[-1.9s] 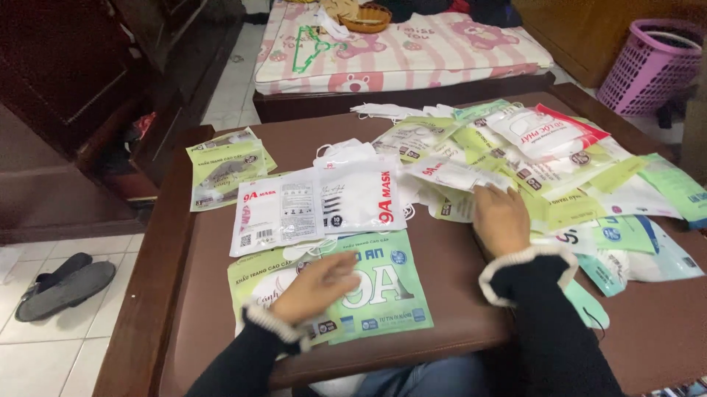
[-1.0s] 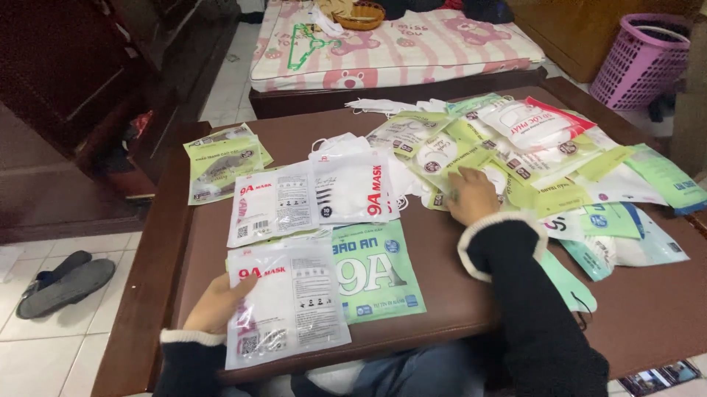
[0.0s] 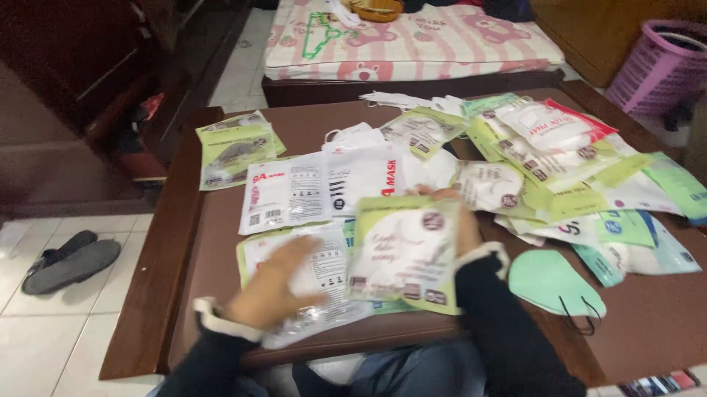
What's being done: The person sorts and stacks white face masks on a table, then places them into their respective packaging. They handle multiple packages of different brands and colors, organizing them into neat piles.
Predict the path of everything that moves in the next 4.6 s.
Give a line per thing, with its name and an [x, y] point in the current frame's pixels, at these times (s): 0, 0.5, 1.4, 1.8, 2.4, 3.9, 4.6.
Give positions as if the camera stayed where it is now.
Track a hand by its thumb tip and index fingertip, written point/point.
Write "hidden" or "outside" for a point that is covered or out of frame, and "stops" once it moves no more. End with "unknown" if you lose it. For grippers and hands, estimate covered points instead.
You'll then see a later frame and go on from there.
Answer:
white 9A mask pack with red logo and printed instructions: [306, 283] [294, 281] [285, 290] stops
light green Cánh Diều Vàng mask pack: [405, 251] [384, 275] stops
light green Cánh Diều Vàng mask pack: [423, 130] [423, 130] [423, 130] [420, 128] [378, 81] [300, 185] [290, 187]
red and white 5D Lộc Phát mask pack: [552, 124] [552, 124] [552, 124] [552, 124] [552, 124] [537, 106] [390, 119]
left hand: [318, 303]/[316, 244] [323, 338]/[339, 280] [275, 337]/[278, 268] [244, 315]/[242, 268] [240, 222]/[240, 198] [289, 233]/[268, 194] [287, 232]/[286, 195]
right hand: [433, 201]/[433, 198] [439, 233]/[438, 221] [443, 165]/[440, 144] [434, 140]/[435, 151] [399, 102]/[395, 82] [538, 132]/[541, 135] [423, 82]/[418, 81]

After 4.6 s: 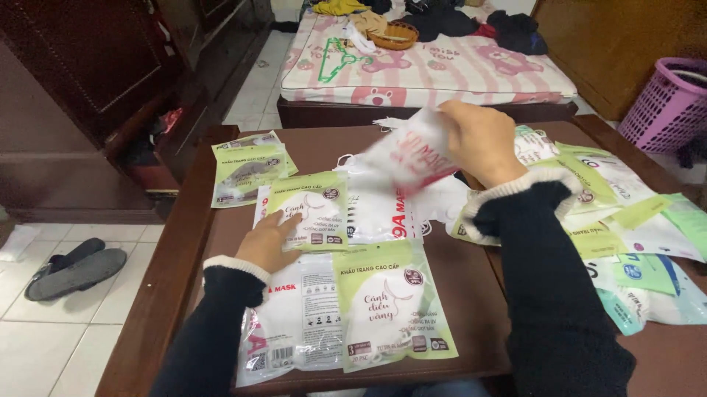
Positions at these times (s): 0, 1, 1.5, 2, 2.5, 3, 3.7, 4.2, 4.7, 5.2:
red and white 5D Lộc Phát mask pack: [411, 152] [393, 207] stops
light green Cánh Diều Vàng mask pack: [561, 191] [561, 191] [559, 183] [379, 222] [294, 301] [305, 298] [303, 311] stops
light green Cánh Diều Vàng mask pack: [470, 224] [470, 224] [470, 224] [470, 224] [470, 224] [495, 215] [421, 279] [421, 251] [399, 298] [399, 298]
light green Cánh Diều Vàng mask pack: hidden hidden hidden [566, 236] [566, 236] [566, 236] [566, 236] [566, 236] [566, 236] [547, 218]
left hand: [299, 253]/[300, 216] [308, 248]/[301, 207] [312, 250]/[311, 215] [307, 232]/[300, 209] [272, 292]/[241, 254] [277, 292]/[250, 255] [304, 344]/[297, 292] [306, 337]/[301, 289] [305, 339]/[305, 292] [294, 327]/[297, 283]
right hand: [444, 116]/[438, 115] [547, 180]/[571, 170] [585, 182]/[603, 184] [438, 210]/[436, 202] [495, 241]/[490, 213] [503, 228]/[500, 212] [443, 256]/[430, 251] [452, 262]/[439, 243] [499, 271]/[469, 236] [545, 238]/[529, 218]

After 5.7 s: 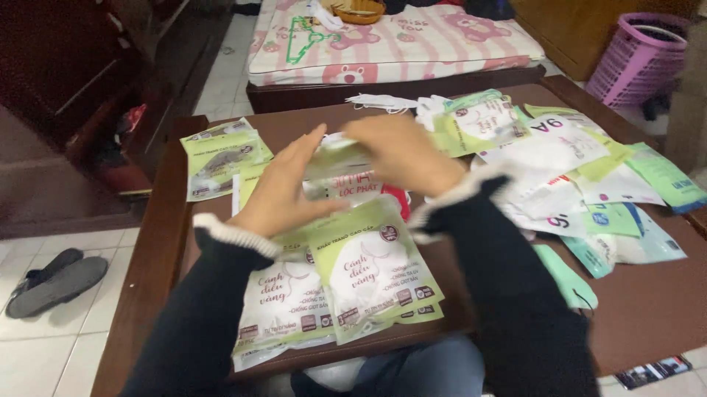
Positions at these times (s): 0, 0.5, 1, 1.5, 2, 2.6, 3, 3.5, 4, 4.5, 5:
light green Cánh Diều Vàng mask pack: [337, 158] [295, 191] [288, 196] [288, 199] [273, 194] stops
white 9A mask pack with purple lettering: [549, 152] [549, 152] [549, 149] [463, 142] [364, 193] stops
white Mai Anh 9A mask pack with red lettering: hidden hidden hidden [547, 181] [547, 181] [547, 181] [519, 174] [336, 247] [286, 284] stops
white 9A mask pack with purple lettering: [541, 215] [541, 215] [541, 215] [541, 215] [541, 215] [541, 215] [541, 215] [541, 215] [541, 215] [541, 215] [511, 180]
left hand: [341, 205]/[322, 137] [279, 188]/[252, 173] [283, 199]/[233, 173] [274, 198]/[227, 174] [312, 200]/[288, 177] [319, 210]/[301, 190] [316, 205]/[306, 193] [314, 236]/[304, 178] [245, 262]/[228, 241] [243, 263]/[211, 226] [257, 250]/[250, 223]
right hand: [373, 146]/[344, 139] [528, 154]/[557, 150] [571, 167]/[576, 169] [498, 149]/[501, 147] [403, 186]/[405, 187] [545, 228]/[524, 188] [536, 179]/[536, 176] [344, 183]/[326, 179] [516, 218]/[516, 196] [545, 248]/[546, 216] [537, 192]/[529, 177]

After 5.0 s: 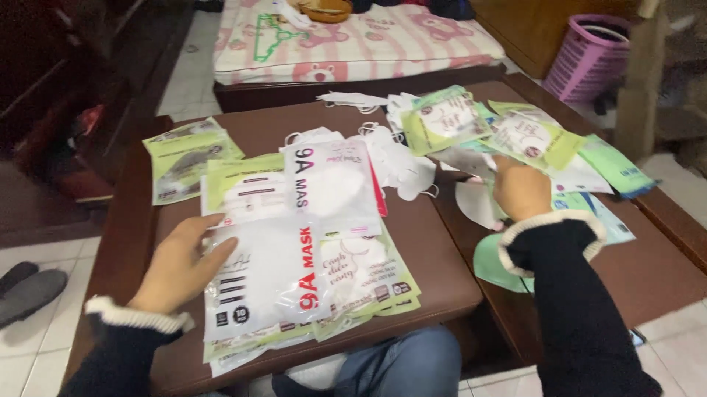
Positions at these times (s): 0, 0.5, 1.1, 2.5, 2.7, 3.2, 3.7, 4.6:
white 9A mask pack with purple lettering: [473, 163] [273, 182] [260, 188] [263, 182] [263, 182] [263, 182] [263, 182] hidden
bright green Bảo An 9A mask pack: [569, 203] [569, 203] [569, 203] [402, 108] [333, 184] [344, 173] stops
teal Anh Tâm 9A mask pack: [604, 223] [604, 223] [604, 223] [604, 223] [604, 223] [604, 223] [580, 214] [251, 191]
left hand: [231, 246]/[222, 219] [222, 206]/[212, 191] [217, 218]/[215, 204] [293, 232]/[281, 203] [292, 230]/[279, 204] [303, 233]/[288, 195] [311, 231]/[300, 202] [205, 193]/[200, 183]
right hand: [500, 178]/[492, 164] [288, 186]/[273, 171] [338, 186]/[327, 166] [436, 132]/[430, 117] [374, 198]/[353, 187] [446, 211]/[420, 176] [540, 232]/[544, 203] [268, 216]/[243, 193]

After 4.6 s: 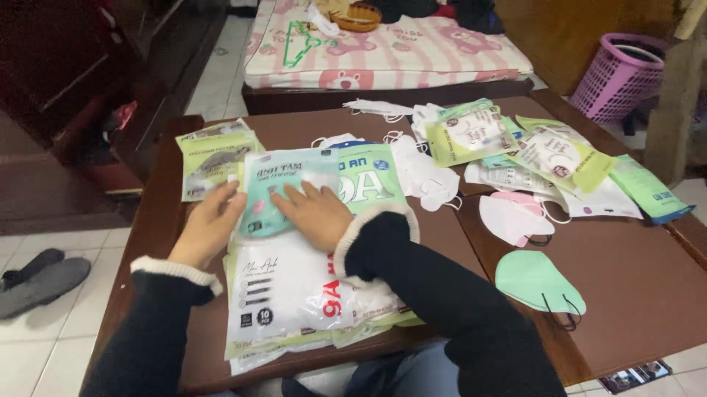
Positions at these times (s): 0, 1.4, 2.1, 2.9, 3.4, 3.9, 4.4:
light green Cánh Diều Vàng mask pack: [471, 136] [515, 94] [386, 262] [418, 285] stops
light green Cánh Diều Vàng mask pack: [563, 158] [563, 158] [563, 158] [566, 160] [478, 209] [477, 216] [355, 207]
white 9A mask pack with purple lettering: [602, 200] [602, 200] [602, 200] [631, 200] [556, 235] [532, 251] [532, 251]
left hand: [239, 192]/[233, 182] [198, 295]/[197, 297] [200, 294]/[198, 292] [204, 281]/[203, 278] [203, 289]/[204, 289] [210, 297]/[209, 296] [259, 247]/[262, 218]
right hand: [296, 218]/[273, 194] [537, 108]/[533, 123] [418, 233]/[409, 236] [570, 200]/[572, 194] [516, 190]/[533, 184] [501, 200]/[501, 199] [422, 205]/[418, 202]

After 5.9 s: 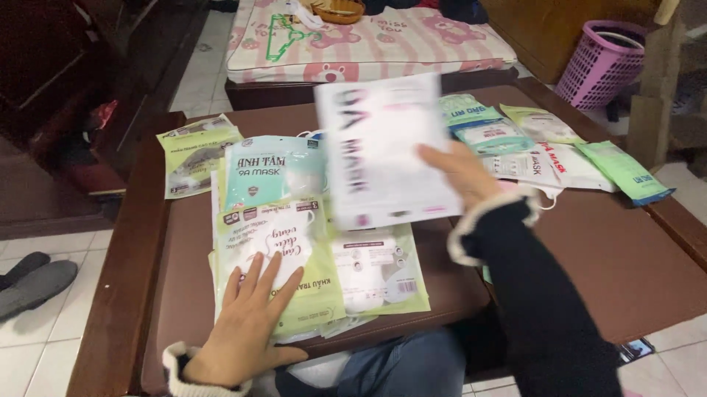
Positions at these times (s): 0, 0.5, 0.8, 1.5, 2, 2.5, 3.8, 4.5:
white 9A mask pack with purple lettering: [387, 152] [312, 187] [319, 190] stops
white 9A mask pack with purple lettering: [521, 165] [521, 165] [521, 165] [511, 159] [465, 141] [300, 259] [324, 241] [324, 241]
left hand: [306, 357]/[301, 271] [302, 348]/[299, 269] [195, 292]/[190, 275] unknown
right hand: [422, 150]/[417, 148] [363, 171]/[374, 164] [498, 194]/[496, 173] [506, 172]/[512, 159] [501, 121]/[493, 126] [287, 210]/[299, 213] [509, 196]/[511, 192] [487, 156]/[485, 146]

